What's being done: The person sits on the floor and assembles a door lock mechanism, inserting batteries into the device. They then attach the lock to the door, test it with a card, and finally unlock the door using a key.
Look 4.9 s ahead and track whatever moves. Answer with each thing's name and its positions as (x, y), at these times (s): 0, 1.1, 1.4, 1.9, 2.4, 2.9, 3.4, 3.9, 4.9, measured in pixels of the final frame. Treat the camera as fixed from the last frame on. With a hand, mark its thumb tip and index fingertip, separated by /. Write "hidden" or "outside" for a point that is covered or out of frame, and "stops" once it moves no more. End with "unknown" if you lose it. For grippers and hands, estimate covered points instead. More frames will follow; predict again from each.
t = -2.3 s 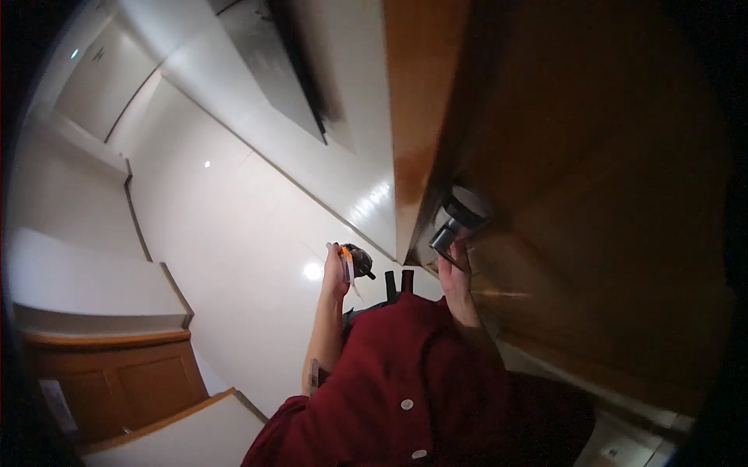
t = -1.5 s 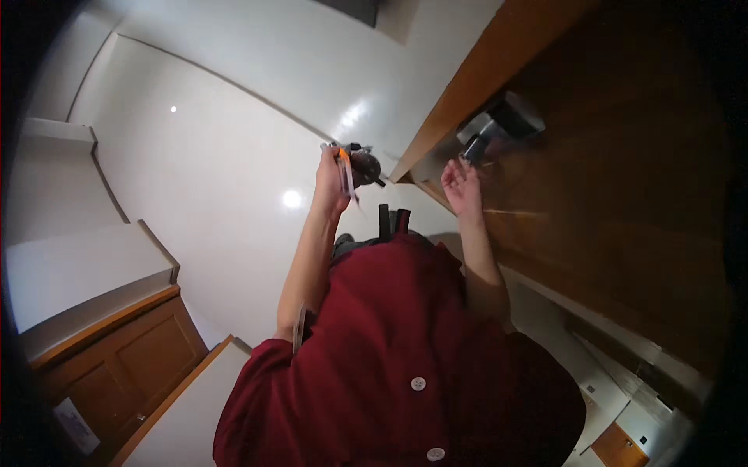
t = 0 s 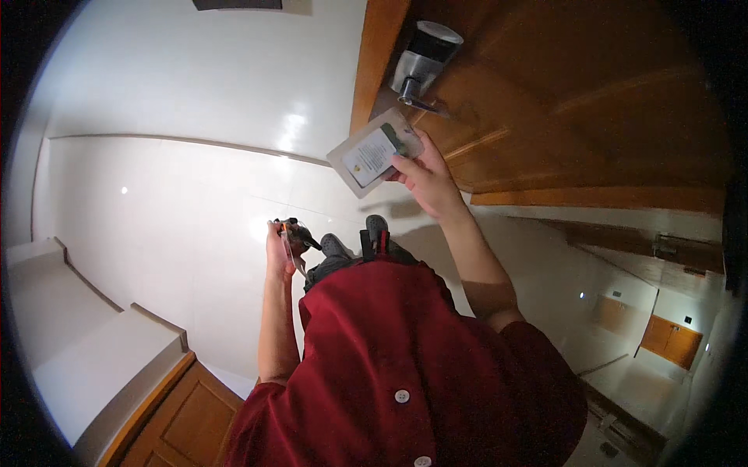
clear plastic key card holder: (374, 153) (376, 266) (381, 265) (374, 269) (403, 277) (395, 263) (484, 60) (475, 52) (344, 222)
left hand: (273, 217)/(294, 218) (265, 229)/(286, 232) (265, 232)/(284, 235) (263, 230)/(283, 235) (264, 230)/(283, 235) (263, 229)/(283, 236) (262, 226)/(284, 233) (262, 231)/(278, 240) (266, 230)/(283, 239)
right hand: (393, 155)/(396, 126) (350, 258)/(362, 197) (371, 251)/(359, 208) (361, 282)/(363, 222) (434, 273)/(400, 218) (416, 286)/(435, 199) (516, 80)/(536, 57) (482, 62)/(497, 47) (367, 221)/(351, 207)

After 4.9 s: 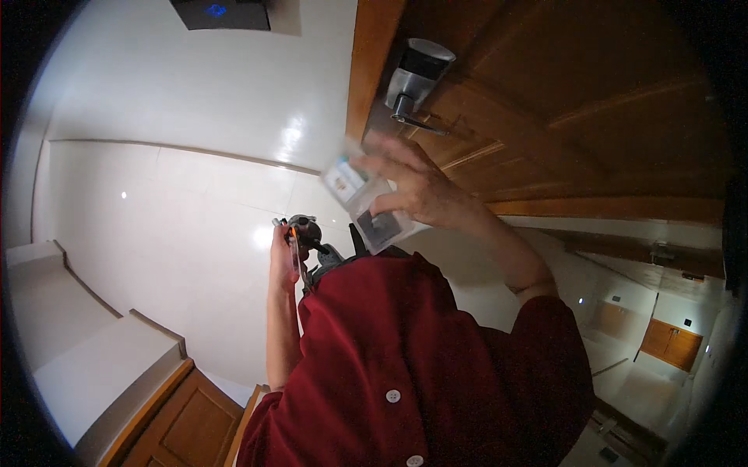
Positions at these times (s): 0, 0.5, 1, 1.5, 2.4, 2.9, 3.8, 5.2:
bunch of keys with lanyard and orange battery pack: (300, 237) (302, 238) (299, 237) (299, 240) (299, 239) (289, 238) (275, 226) (271, 242)
clear plastic key card holder: (363, 201) (358, 216) (440, 143) (442, 79) (452, 90) (339, 242) hidden hidden
left hand: (284, 225)/(300, 232) (286, 224)/(303, 230) (284, 222)/(300, 231) (281, 230)/(299, 235) (281, 228)/(299, 235) (268, 213)/(290, 218) (253, 200)/(270, 205) (248, 221)/(268, 221)
right hand: (381, 200)/(369, 189) (401, 238)/(377, 215) (454, 122)/(450, 114) (446, 63)/(450, 59) (465, 78)/(467, 74) (373, 236)/(366, 236) (373, 133)/(382, 124) (346, 128)/(345, 124)

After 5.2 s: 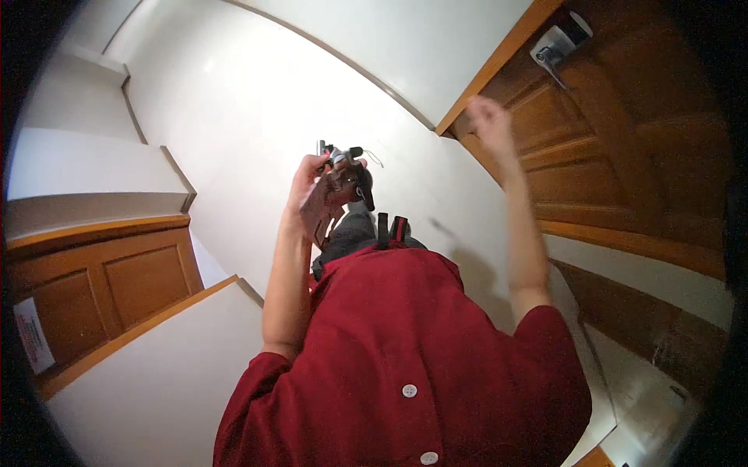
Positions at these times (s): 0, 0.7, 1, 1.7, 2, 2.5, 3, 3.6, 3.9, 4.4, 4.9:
bunch of keys with lanyard and orange battery pack: (340, 187) (336, 180) (323, 174) (336, 200) (321, 172) (326, 180) (390, 261) (406, 246) (418, 243) (479, 193) (484, 160)
left hand: (325, 151)/(349, 162) (328, 144)/(341, 160) (313, 143)/(322, 160) (319, 158)/(334, 172) (313, 139)/(325, 152) (308, 153)/(321, 173) (416, 275)/(407, 271) (381, 258)/(367, 261) (394, 246)/(383, 252) (460, 193)/(458, 201) (460, 156)/(462, 163)
right hand: (478, 103)/(477, 97) (399, 170)/(392, 167) (390, 194)/(389, 191) (406, 223)/(405, 213) (389, 226)/(393, 219) (374, 208)/(391, 168) (412, 182)/(401, 189) (517, 201)/(507, 180) (519, 214)/(520, 195) (545, 148)/(537, 135) (535, 133)/(530, 124)

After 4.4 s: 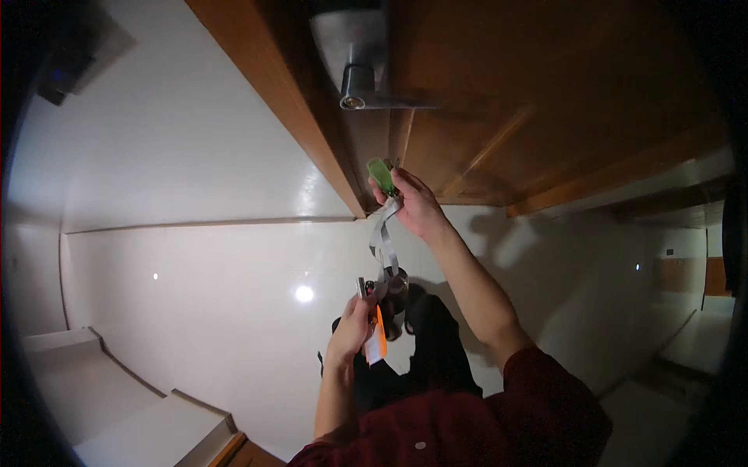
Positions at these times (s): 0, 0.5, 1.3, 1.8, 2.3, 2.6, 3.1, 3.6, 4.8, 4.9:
bunch of keys with lanyard and orange battery pack: (386, 274) (377, 236) (371, 203) (384, 195) (368, 197) (368, 203) (364, 208) (368, 200) (377, 216) (375, 214)
left hand: (371, 291)/(380, 296) (358, 253)/(367, 256) (357, 246)/(367, 245) (356, 246)/(365, 238) (357, 242)/(369, 236) stops
right hand: (397, 170)/(382, 169) (384, 167)/(376, 164) (374, 108)/(373, 93) (410, 80)/(397, 76) (381, 78)/(379, 76) (379, 78)/(377, 73) (355, 76)/(354, 71) (382, 71)/(370, 75) (375, 79)/(384, 87) (375, 77)/(384, 87)

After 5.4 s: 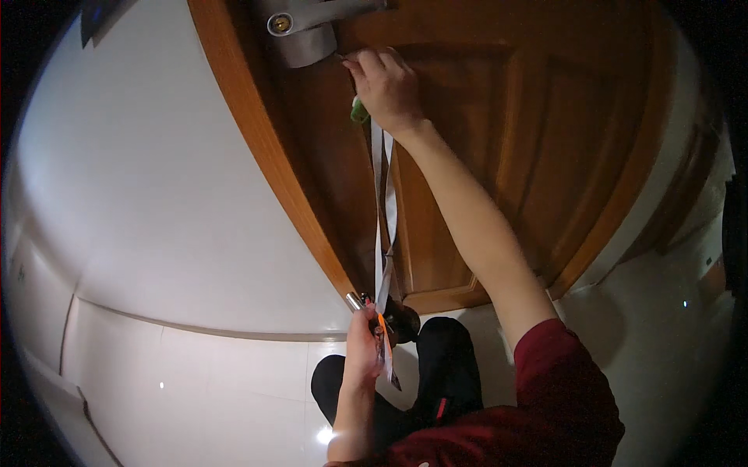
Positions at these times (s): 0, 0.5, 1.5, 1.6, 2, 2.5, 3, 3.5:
bunch of keys with lanyard and orange battery pack: (383, 251) (380, 248) (366, 246) (363, 242) (364, 236) (357, 230) (366, 238) (363, 233)
left hand: (365, 306)/(378, 314) (354, 313)/(373, 308) (359, 303)/(381, 298) (361, 304)/(379, 298) (360, 305)/(378, 298) (361, 306)/(382, 302) stops
right hand: (349, 63)/(358, 64) (360, 95)/(351, 90) (347, 91)/(347, 89) (337, 86)/(337, 84) (335, 73)/(334, 71) (346, 58)/(346, 56) (334, 77)/(327, 75) (345, 75)/(344, 72)

